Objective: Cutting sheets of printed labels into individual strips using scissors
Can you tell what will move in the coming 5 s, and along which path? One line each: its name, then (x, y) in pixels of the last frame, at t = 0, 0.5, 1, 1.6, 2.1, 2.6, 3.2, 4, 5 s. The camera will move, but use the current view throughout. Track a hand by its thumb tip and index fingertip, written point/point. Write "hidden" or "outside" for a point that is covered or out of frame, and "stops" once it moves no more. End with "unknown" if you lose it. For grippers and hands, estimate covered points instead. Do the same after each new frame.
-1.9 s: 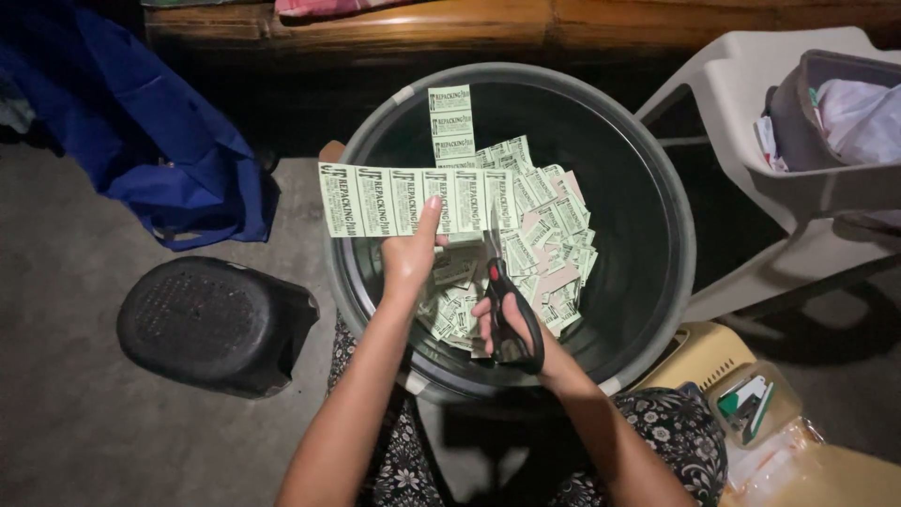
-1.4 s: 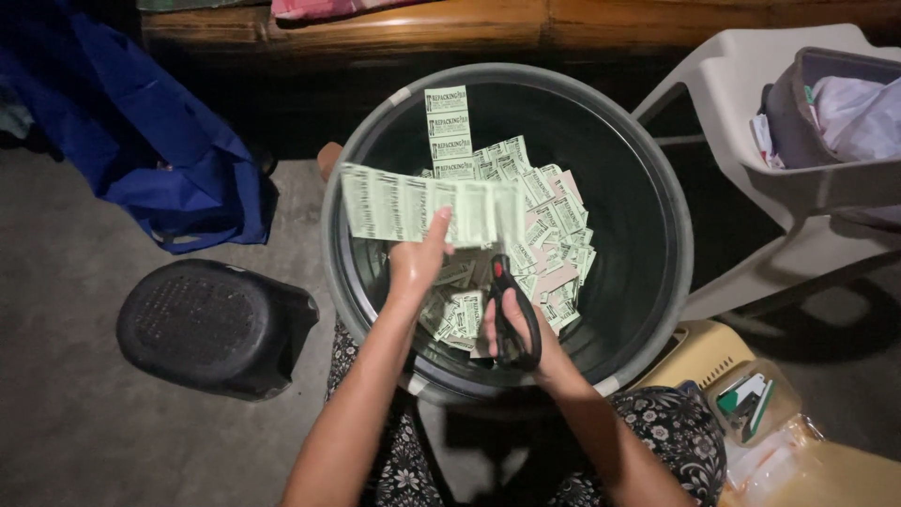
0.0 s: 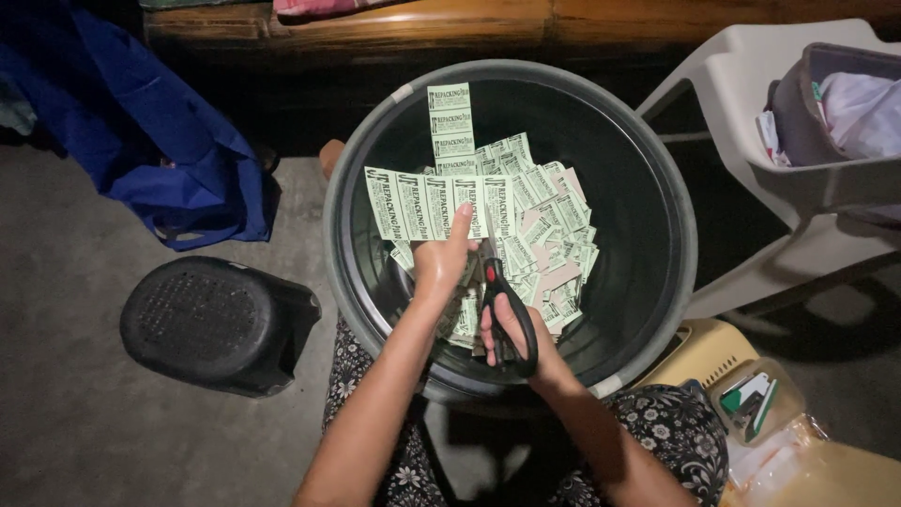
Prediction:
black scissors with red pivot: (494, 279) (512, 274) (504, 281) (497, 281) (509, 275) (515, 266) (492, 285) (516, 276) (492, 283)
green printed label strip: (441, 207) (449, 229) (423, 189) (460, 207) (463, 222) (444, 204) (464, 208) (483, 227) (471, 207)
left hand: (473, 212)/(480, 251) (495, 249)/(493, 282) (429, 194)/(425, 208) (456, 235)/(447, 240) (472, 232)/(463, 239) (448, 206)/(444, 220) (478, 218)/(478, 234) (487, 230)/(485, 244) (454, 213)/(456, 219)
right hand: (499, 294)/(481, 328) (511, 280)/(487, 311) (508, 292)/(475, 311) (499, 296)/(478, 324) (509, 285)/(489, 318) (514, 280)/(494, 307) (494, 301)/(474, 329) (513, 277)/(494, 308) (494, 296)/(480, 330)

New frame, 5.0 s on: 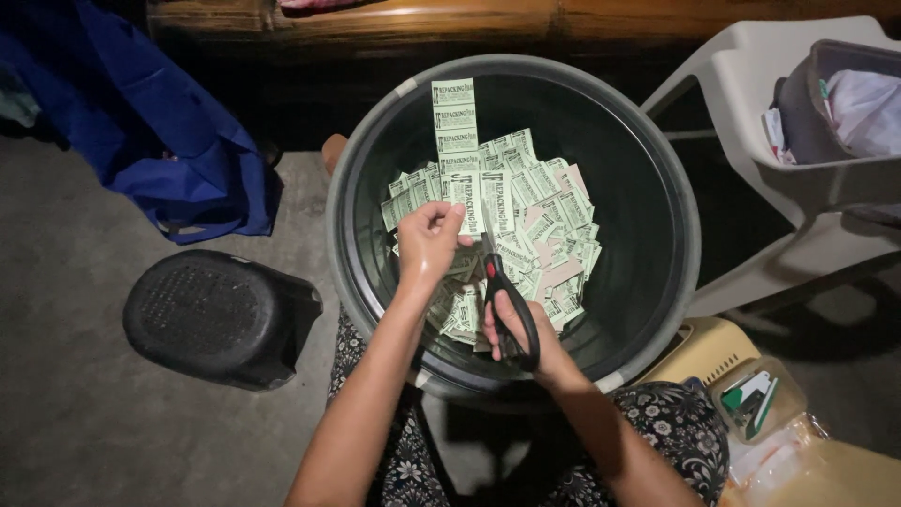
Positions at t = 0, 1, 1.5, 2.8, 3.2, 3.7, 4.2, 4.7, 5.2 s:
black scissors with red pivot: (496, 277) (596, 251) (630, 233) (536, 258) (518, 266) (519, 267) (522, 264) (519, 266) (501, 279)
green printed label strip: (456, 138) (456, 138) (511, 150) (445, 204) (424, 212) (434, 215) (444, 231) (436, 227) (432, 226)
left hand: (459, 207)/(460, 213) (469, 211)/(444, 198) (466, 214)/(455, 211) (465, 192)/(473, 223) (451, 200)/(457, 239) (458, 203)/(461, 243) (466, 223)/(465, 256) (466, 213)/(473, 245) (462, 214)/(468, 244)
right hand: (498, 290)/(483, 324) (591, 265)/(554, 290) (581, 256)/(577, 261) (541, 270)/(503, 285) (529, 279)/(492, 298) (526, 279)/(499, 311) (527, 274)/(508, 308) (524, 279)/(496, 301) (509, 294)/(483, 311)

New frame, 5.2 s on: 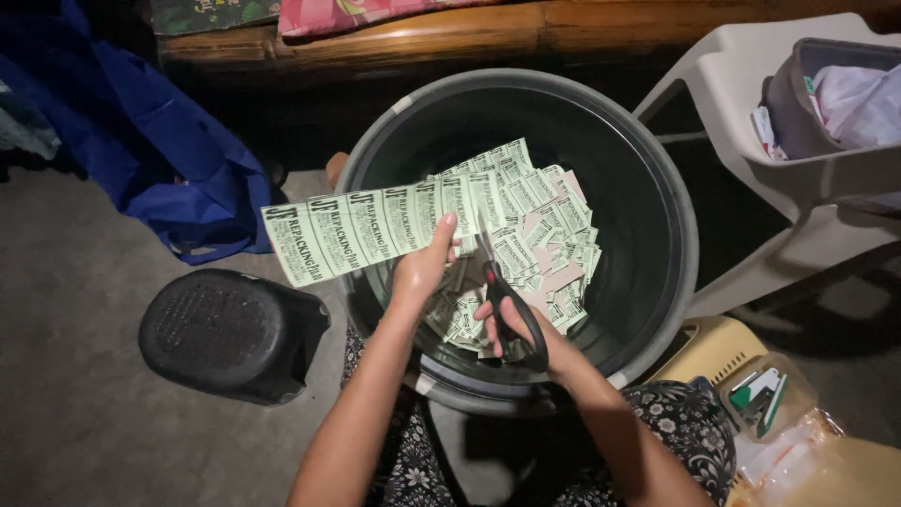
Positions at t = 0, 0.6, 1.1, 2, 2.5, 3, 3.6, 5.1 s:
black scissors with red pivot: (494, 283) (494, 282) (501, 275) (514, 269) (503, 275) (492, 282) (501, 274) (489, 283)
green printed label strip: (386, 224) (393, 225) (398, 228) (416, 232) (387, 216) (405, 218) (416, 227) (423, 215)
left hand: (452, 222)/(460, 251) (456, 227)/(467, 262) (468, 243)/(471, 266) (437, 233)/(442, 262) (416, 211)/(429, 248) (429, 216)/(444, 259) (451, 222)/(461, 269) (439, 212)/(445, 238)
right hand: (502, 297)/(479, 316) (500, 297)/(482, 326) (503, 287)/(491, 322) (517, 276)/(493, 307) (510, 286)/(478, 311) (502, 293)/(476, 323) (501, 286)/(487, 321) (499, 297)/(474, 324)

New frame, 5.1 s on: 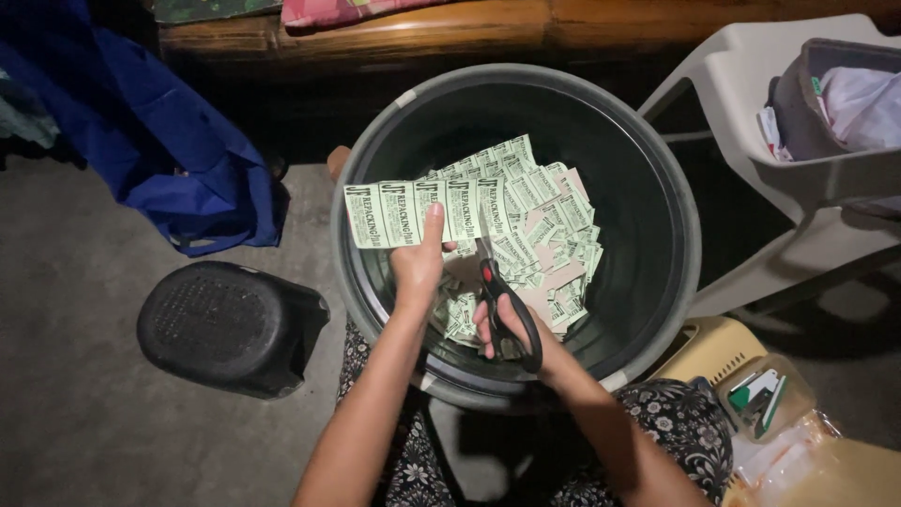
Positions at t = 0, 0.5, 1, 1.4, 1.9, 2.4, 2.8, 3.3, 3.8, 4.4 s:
black scissors with red pivot: (490, 280) (496, 275) (510, 271) (505, 267) (488, 282) (497, 278) (511, 271) (483, 291) (486, 287) (494, 283)
green printed label strip: (425, 211) (434, 220) (446, 228) (420, 204) (438, 213) (449, 224) (460, 230) (427, 200) (454, 215) (464, 230)
left hand: (441, 208)/(447, 235) (469, 207)/(462, 242) (468, 246)/(457, 255) (427, 194)/(419, 210) (445, 215)/(450, 242) (461, 227)/(443, 228) (477, 231)/(465, 236) (433, 199)/(430, 216) (464, 213)/(463, 231) (470, 233)/(469, 250)
right hand: (500, 295)/(475, 322) (501, 288)/(479, 319) (510, 277)/(490, 310) (504, 284)/(488, 314) (499, 294)/(471, 322) (498, 291)/(483, 324) (511, 276)/(490, 312) (495, 304)/(461, 327) (493, 302)/(468, 328) (496, 294)/(482, 328)

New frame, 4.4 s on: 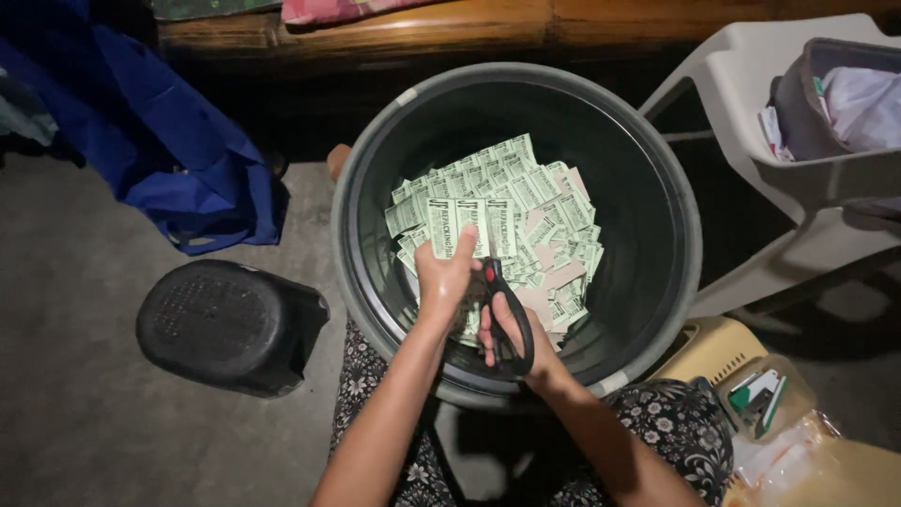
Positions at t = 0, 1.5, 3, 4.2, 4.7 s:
black scissors with red pivot: (494, 282) (490, 283) (612, 251) (659, 234) (618, 250)
green printed label strip: hidden hidden (485, 216) (523, 262) (474, 251)
left hand: (470, 232)/(470, 249) (455, 216)/(462, 223) (485, 232)/(463, 202) (497, 249)/(501, 252) (527, 259)/(528, 294)
right hand: (496, 293)/(482, 326) (493, 295)/(479, 331) (604, 276)/(571, 298) (600, 240)/(613, 244) (563, 254)/(552, 266)

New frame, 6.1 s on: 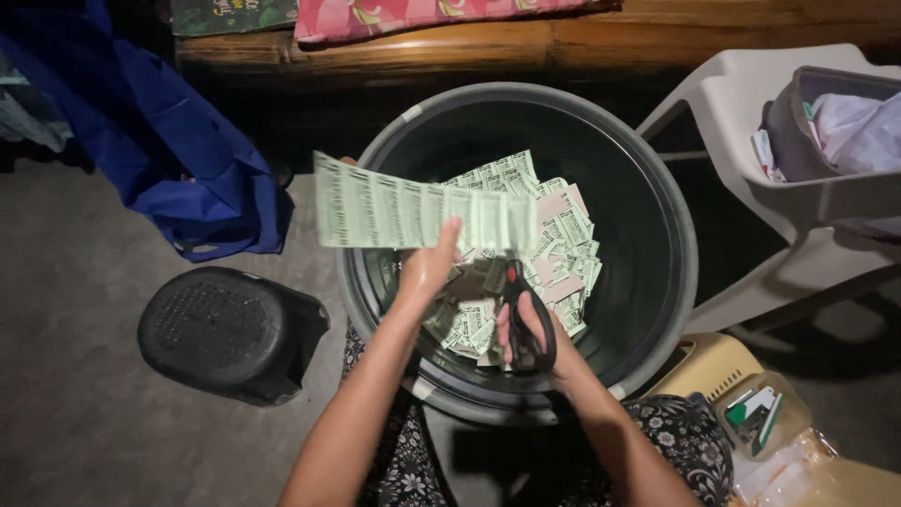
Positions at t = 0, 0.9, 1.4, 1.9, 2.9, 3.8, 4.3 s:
green printed label strip: (420, 214) (398, 205) (417, 218) (423, 217) (427, 218) (432, 215) (429, 226)
left hand: (459, 221)/(468, 268) (452, 206)/(469, 249) (469, 215)/(483, 257) (477, 218)/(493, 261) (480, 217)/(496, 260) (482, 217)/(496, 266) (496, 237)/(501, 280)

